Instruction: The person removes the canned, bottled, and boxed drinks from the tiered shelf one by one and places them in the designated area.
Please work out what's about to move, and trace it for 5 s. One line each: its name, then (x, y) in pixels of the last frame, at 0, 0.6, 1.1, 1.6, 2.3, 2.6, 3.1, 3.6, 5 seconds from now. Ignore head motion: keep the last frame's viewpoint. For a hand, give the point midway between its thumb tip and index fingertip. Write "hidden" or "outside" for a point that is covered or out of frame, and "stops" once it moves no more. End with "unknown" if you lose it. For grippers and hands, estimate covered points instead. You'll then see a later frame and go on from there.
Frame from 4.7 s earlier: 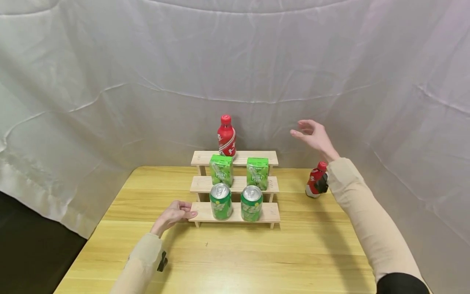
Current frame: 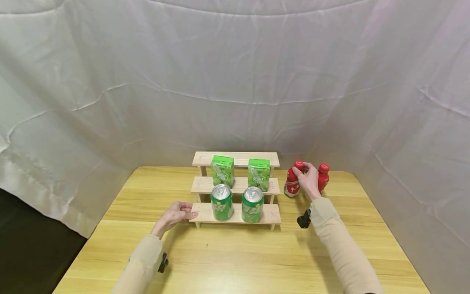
green juice box: (258, 174) (258, 174) (258, 174) (258, 174) (258, 174) (258, 175) (264, 175) (282, 176) (321, 200)
right hand: (299, 165) (299, 165) (292, 159) (271, 159) (263, 165) (262, 165) (269, 165) (290, 168) (328, 188)

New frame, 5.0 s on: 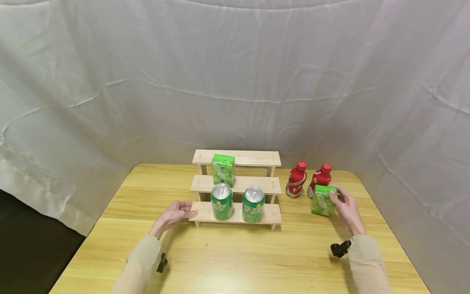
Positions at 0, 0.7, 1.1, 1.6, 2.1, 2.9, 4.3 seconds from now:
right hand: (331, 189) (332, 191) (334, 188) (328, 181) (304, 167) (258, 157) (223, 161)

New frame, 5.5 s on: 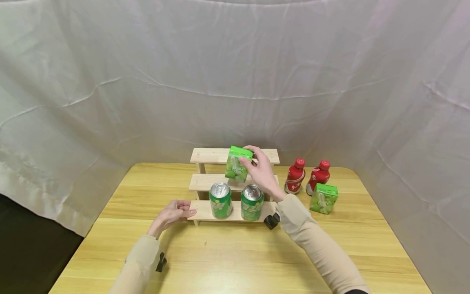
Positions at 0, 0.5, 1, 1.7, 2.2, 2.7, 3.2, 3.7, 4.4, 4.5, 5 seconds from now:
green juice box: (238, 163) (255, 164) (283, 169) (296, 187) (295, 193) stops
right hand: (243, 154) (262, 156) (292, 164) (303, 180) (301, 184) (298, 185) (300, 186) (301, 186) (297, 184) (294, 185) (282, 186)

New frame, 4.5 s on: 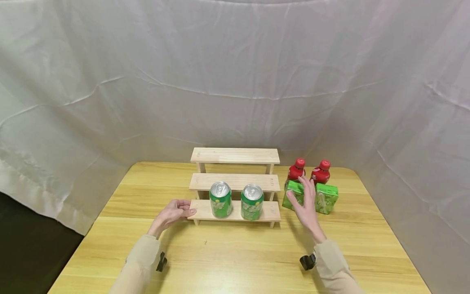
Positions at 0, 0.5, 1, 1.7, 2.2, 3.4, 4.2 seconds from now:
green Sprite can: (252, 203) (252, 203) (252, 203) (252, 202) (252, 202) (276, 204) (316, 210)
right hand: (295, 185) (283, 186) (264, 193) (251, 197) (252, 197) (278, 197) (320, 205)

